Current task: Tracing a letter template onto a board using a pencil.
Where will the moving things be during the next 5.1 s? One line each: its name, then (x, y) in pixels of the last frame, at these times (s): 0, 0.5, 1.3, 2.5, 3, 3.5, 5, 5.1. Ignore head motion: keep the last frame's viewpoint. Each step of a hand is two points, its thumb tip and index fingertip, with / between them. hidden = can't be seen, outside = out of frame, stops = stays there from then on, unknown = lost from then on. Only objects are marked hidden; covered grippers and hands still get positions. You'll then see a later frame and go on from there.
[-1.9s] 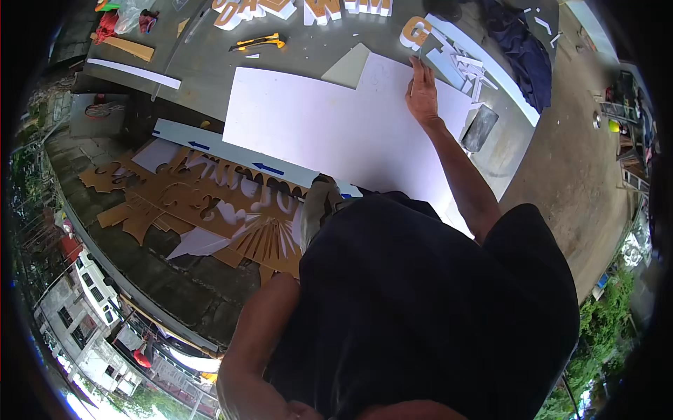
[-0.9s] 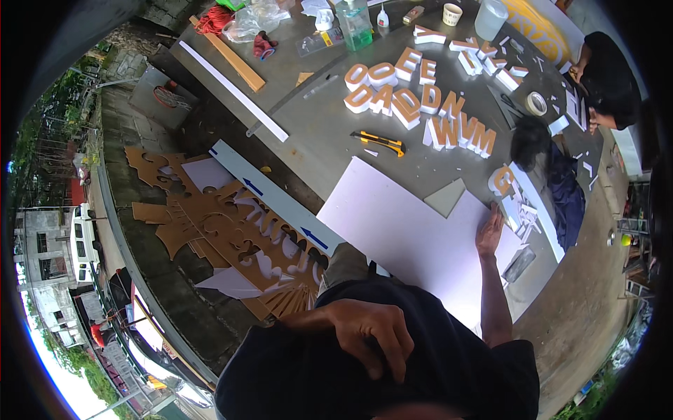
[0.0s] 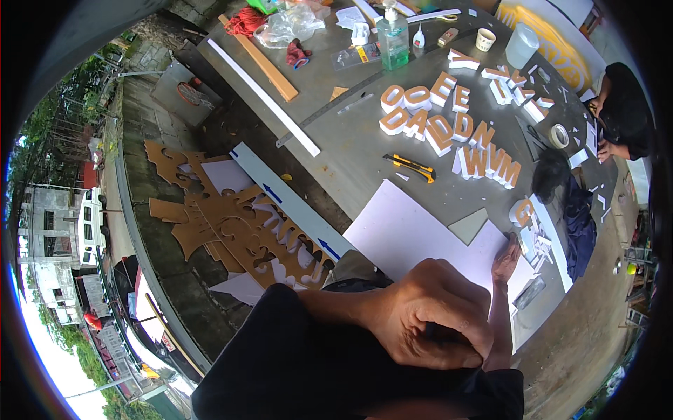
brown and white block letter B: (361, 34) (361, 34) (361, 34) (361, 34) (361, 34) (356, 28) (486, 266) (491, 266)
thin gray pencil: hidden hidden hidden (520, 272) (458, 329) (451, 320) (483, 285) (487, 288)
left hand: (473, 352)/(486, 346) (400, 247)/(401, 241) (359, 176)/(361, 173) (346, 77)/(333, 61) (366, 48)/(348, 35) (362, 42)/(349, 34) (476, 245)/(472, 242) (475, 249)/(473, 243)
right hand: (508, 245)/(513, 231) (502, 242)/(508, 229) (504, 246)/(510, 234) (504, 274)/(518, 265) (441, 327)/(460, 323) (433, 320)/(452, 315) (478, 277)/(472, 281) (483, 277)/(475, 281)

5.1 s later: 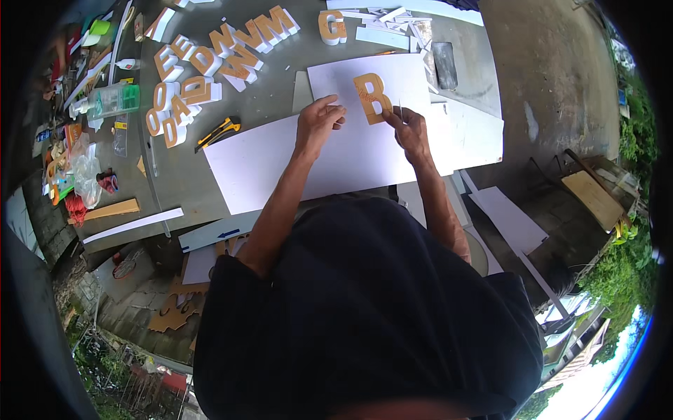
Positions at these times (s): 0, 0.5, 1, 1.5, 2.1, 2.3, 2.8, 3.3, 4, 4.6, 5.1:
brown and white block letter B: (372, 99) (366, 77) (363, 82) stops
thin gray pencil: (401, 113) (396, 94) (393, 92) (394, 88) (389, 86) (386, 86) (388, 84) (390, 86) (390, 90) stops
left hand: (340, 105)/(338, 99) (354, 94)/(343, 79) (358, 101)/(347, 86) (336, 94)/(333, 85) (346, 100)/(337, 87) (356, 97)/(341, 82) (341, 86)/(335, 78) (359, 93)/(342, 79) (357, 98)/(344, 87) stops
right hand: (380, 113)/(385, 119) (383, 91)/(391, 89) (379, 91)/(380, 90) (381, 86)/(380, 90) (375, 85)/(376, 87) (373, 84)/(376, 87) (374, 82)/(376, 86) (375, 84)/(375, 88) (375, 91)/(375, 91) stops

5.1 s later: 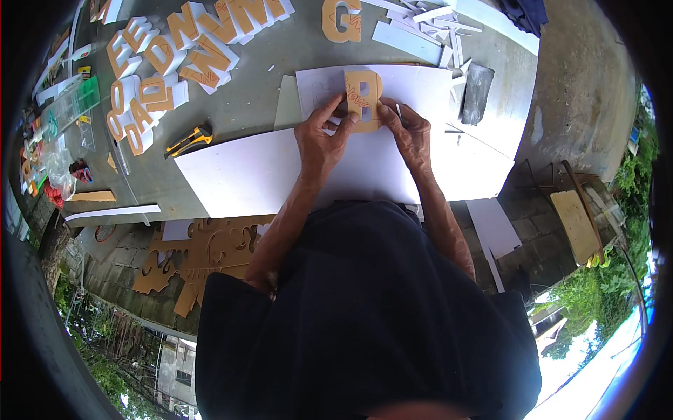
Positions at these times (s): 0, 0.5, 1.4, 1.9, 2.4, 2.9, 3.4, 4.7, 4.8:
brown and white block letter B: (363, 101) (361, 90) (359, 85) (362, 90) stops
thin gray pencil: (399, 110) (398, 99) (416, 128) (413, 95) (402, 132) (389, 123) (388, 120) hidden hidden
left hand: (355, 116)/(343, 95) (354, 103)/(341, 79) (349, 94)/(353, 63) (354, 100)/(356, 65) (354, 102)/(358, 69) (361, 114)/(362, 71) stops
right hand: (381, 109)/(380, 103) (381, 101)/(378, 95) (443, 112)/(417, 108) (408, 104)/(403, 89) (398, 132)/(388, 121) (377, 120)/(376, 108) (377, 117)/(379, 109) (369, 101)/(381, 100) (369, 102)/(377, 97)

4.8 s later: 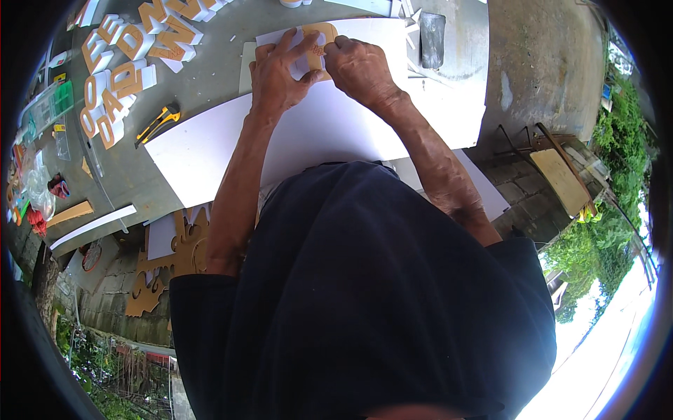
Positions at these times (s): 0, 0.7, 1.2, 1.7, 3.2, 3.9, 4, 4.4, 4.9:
thin gray pencil: hidden hidden hidden hidden (349, 39) (336, 21) (334, 18) (344, 35) (343, 37)
right hand: (328, 57)/(336, 53) (337, 84)/(332, 71) (339, 82)/(331, 70) (334, 83)/(333, 76) (336, 43)/(337, 36) (323, 30)/(333, 34) (322, 27)/(330, 29) (327, 36)/(330, 30) (329, 40)/(333, 35)

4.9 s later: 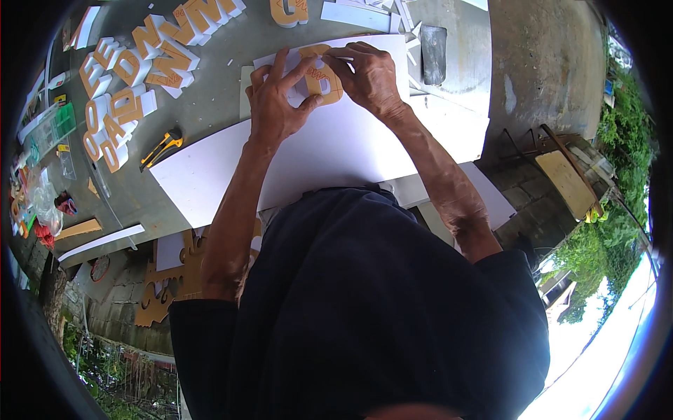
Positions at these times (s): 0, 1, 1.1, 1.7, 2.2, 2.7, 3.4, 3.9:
thin gray pencil: (342, 58) (341, 89) (342, 85) (349, 61) (356, 41) (335, 45) (338, 62) (340, 76)
right hand: (328, 61)/(331, 55) (337, 82)/(329, 71) (334, 81)/(324, 71) (333, 86)/(329, 76) (334, 54)/(337, 52) (326, 59)/(331, 57) (332, 74)/(324, 65) (335, 74)/(333, 65)

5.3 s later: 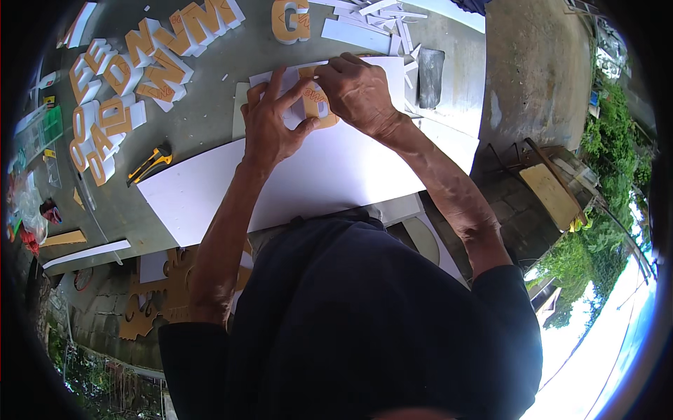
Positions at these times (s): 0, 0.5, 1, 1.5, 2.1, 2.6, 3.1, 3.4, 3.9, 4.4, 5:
thin gray pencil: hidden (390, 107) (354, 92) (376, 93) (360, 93) (360, 93) (382, 88) (381, 82) (388, 80) (376, 80) (333, 89)
right hand: (319, 79)/(325, 76) (382, 107)/(376, 102) (339, 101)/(339, 97) (384, 80)/(363, 96) (368, 76)/(343, 94) (366, 77)/(344, 94) (382, 81)/(366, 95) (382, 75)/(369, 87) (390, 76)/(374, 85) (371, 78)/(359, 89) (325, 102)/(325, 99)

